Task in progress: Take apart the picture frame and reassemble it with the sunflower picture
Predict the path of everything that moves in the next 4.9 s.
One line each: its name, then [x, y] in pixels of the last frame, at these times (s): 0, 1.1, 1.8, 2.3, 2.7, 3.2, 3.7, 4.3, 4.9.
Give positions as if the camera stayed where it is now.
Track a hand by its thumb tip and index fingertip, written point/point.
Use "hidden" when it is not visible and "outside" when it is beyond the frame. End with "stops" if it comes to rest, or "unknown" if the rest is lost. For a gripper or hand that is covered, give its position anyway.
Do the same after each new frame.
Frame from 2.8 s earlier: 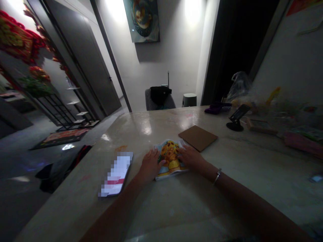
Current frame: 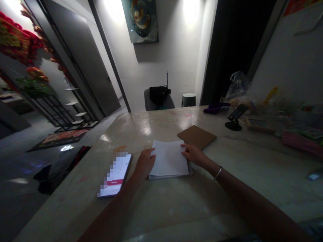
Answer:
white picture frame: [171, 176] [171, 165] [172, 162] [172, 161] [172, 159] stops
left hand: [153, 155]/[154, 149] [155, 158]/[155, 154] [156, 157]/[156, 153] [154, 155]/[156, 152] [155, 155]/[154, 147] [153, 151]/[145, 135] [156, 157]/[156, 152] [162, 160]/[161, 154] [163, 162]/[164, 153]
right hand: [183, 153]/[180, 146] [182, 154]/[181, 155] [184, 152]/[181, 151] [184, 150]/[181, 148] [184, 149]/[180, 143] [187, 143]/[188, 126] [183, 151]/[181, 147] [174, 159]/[173, 153] [170, 172]/[165, 152]

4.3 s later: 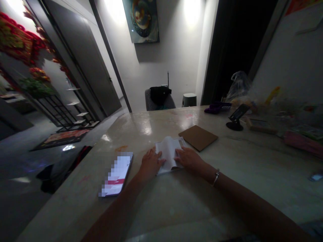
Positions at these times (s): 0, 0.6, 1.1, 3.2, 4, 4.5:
sunflower picture sheet: [169, 153] [168, 154] [169, 154] [164, 169] hidden hidden
white picture frame: [175, 158] [175, 158] [175, 158] [175, 158] [175, 168] [174, 168]
brown backing board with stand: [199, 138] [199, 138] [199, 138] [174, 148] [174, 151] [173, 153]
left hand: [163, 160]/[162, 154] [164, 162]/[165, 153] [163, 159]/[162, 151] [159, 157]/[160, 147] [156, 155]/[157, 147] [155, 156]/[156, 147]
right hand: [176, 159]/[175, 153] [172, 172]/[167, 151] [180, 159]/[172, 148] [174, 162]/[170, 157] [187, 146]/[184, 139] [186, 147]/[183, 140]

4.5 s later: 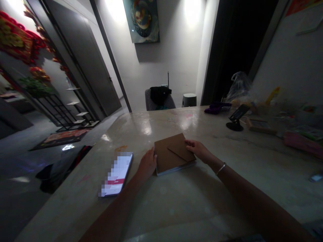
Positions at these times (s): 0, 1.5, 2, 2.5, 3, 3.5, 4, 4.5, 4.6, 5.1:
left hand: [155, 155]/[156, 147] [157, 155]/[158, 149] [162, 164]/[159, 150] unknown
right hand: [186, 147]/[183, 140] [184, 148]/[182, 144] [191, 158]/[185, 148] [194, 170]/[184, 149] [188, 157]/[184, 149] [188, 147]/[186, 130] [187, 147]/[183, 133] [188, 146]/[186, 134] [188, 147]/[187, 137] [186, 149]/[184, 146]

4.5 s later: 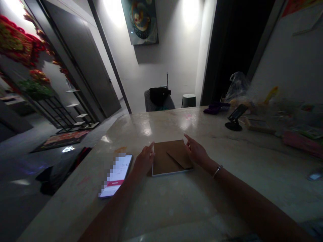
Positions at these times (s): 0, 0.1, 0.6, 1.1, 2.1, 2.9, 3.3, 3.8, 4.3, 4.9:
white picture frame: [172, 172] [172, 172] [171, 172] [161, 162] [174, 158] stops
brown backing board with stand: [171, 157] [171, 157] [170, 157] [165, 150] hidden hidden hidden hidden hidden hidden
left hand: [152, 154]/[154, 144] [153, 154]/[155, 150] [154, 157]/[157, 152] [152, 149]/[154, 139] [166, 164]/[169, 158] [163, 155]/[167, 155] [149, 146]/[156, 162] [154, 147]/[156, 164] [154, 147]/[157, 164] [156, 152]/[157, 150]
right hand: [186, 146]/[185, 135] [186, 148]/[185, 138] [184, 150]/[182, 147] [175, 154]/[171, 153] [187, 148]/[183, 149] [184, 145]/[185, 149] [190, 137]/[189, 155] [188, 141]/[189, 158] [187, 142]/[189, 159] [184, 150]/[184, 147]

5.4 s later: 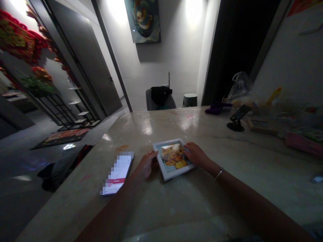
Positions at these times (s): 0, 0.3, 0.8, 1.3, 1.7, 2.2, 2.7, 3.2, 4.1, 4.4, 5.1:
sunflower picture sheet: [174, 157] [171, 151] hidden hidden hidden hidden hidden hidden hidden hidden hidden
white picture frame: [174, 158] [172, 153] [173, 137] [172, 166] [168, 165] [171, 177] [169, 179] [174, 169] [176, 166] [178, 163] [178, 163]
brown backing board with stand: hidden hidden [167, 147] [172, 148] [168, 155] [170, 160] [168, 160] [173, 153] [175, 150] [177, 149] [177, 148]
left hand: [160, 152]/[162, 151] [157, 150]/[159, 149] [155, 146]/[156, 145] [159, 150]/[158, 147] [154, 151]/[153, 147] [157, 152]/[157, 147] [156, 151]/[157, 148] [162, 153]/[164, 148] [166, 157]/[169, 152] [170, 164]/[172, 151] [169, 161]/[171, 152]
right hand: [183, 152]/[182, 150] [173, 172]/[166, 160] [181, 149]/[176, 143] [186, 146]/[184, 142] [184, 146]/[180, 148] [183, 152]/[181, 150] [173, 163]/[172, 150] [179, 153]/[177, 148] [182, 150]/[177, 146] [183, 149]/[179, 144] [184, 148]/[178, 144]

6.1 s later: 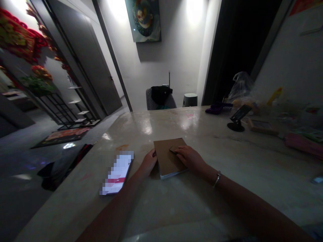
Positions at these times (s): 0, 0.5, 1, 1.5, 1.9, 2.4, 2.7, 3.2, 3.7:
white picture frame: [172, 173] [172, 175] [172, 166] [173, 159] [171, 159] [170, 159] [170, 159] [171, 158] [174, 161]
brown backing board with stand: [171, 156] [169, 157] [173, 144] [190, 133] [195, 132] [198, 132] [196, 131] [199, 140] [205, 142]
right hand: [178, 155]/[173, 152] [176, 156]/[171, 153] [179, 148]/[175, 145] [193, 136]/[191, 133] [201, 135]/[197, 131] [201, 134]/[199, 128] [200, 134]/[200, 128] [196, 143]/[194, 139] [180, 155]/[177, 152]

